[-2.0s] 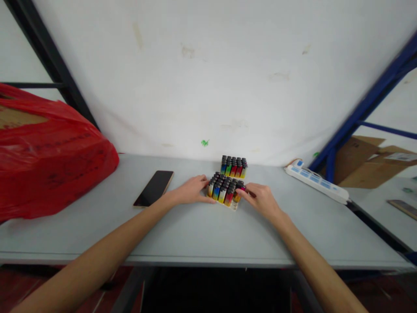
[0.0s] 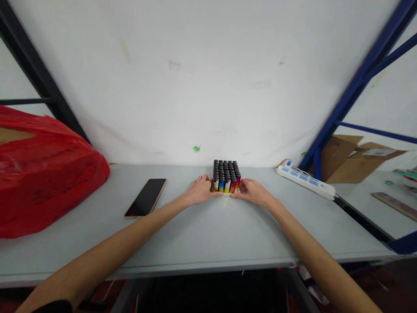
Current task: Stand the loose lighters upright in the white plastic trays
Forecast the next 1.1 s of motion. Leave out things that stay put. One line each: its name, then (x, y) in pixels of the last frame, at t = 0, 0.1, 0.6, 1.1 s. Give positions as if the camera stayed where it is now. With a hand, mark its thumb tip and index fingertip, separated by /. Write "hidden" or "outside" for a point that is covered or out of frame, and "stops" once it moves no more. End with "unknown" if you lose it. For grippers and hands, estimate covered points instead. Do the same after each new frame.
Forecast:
purple lighter: (238, 183) (237, 184) (237, 183) (231, 190)
white tray of colorful lighters: (227, 182) (226, 184) (226, 183) (219, 191)
left hand: (223, 194)/(212, 188) (219, 185)/(212, 179) (215, 158)/(227, 164) (208, 164)/(217, 167)
right hand: (232, 195)/(240, 191) (241, 180)/(241, 184) (239, 157)/(230, 159) (232, 163)/(224, 165)

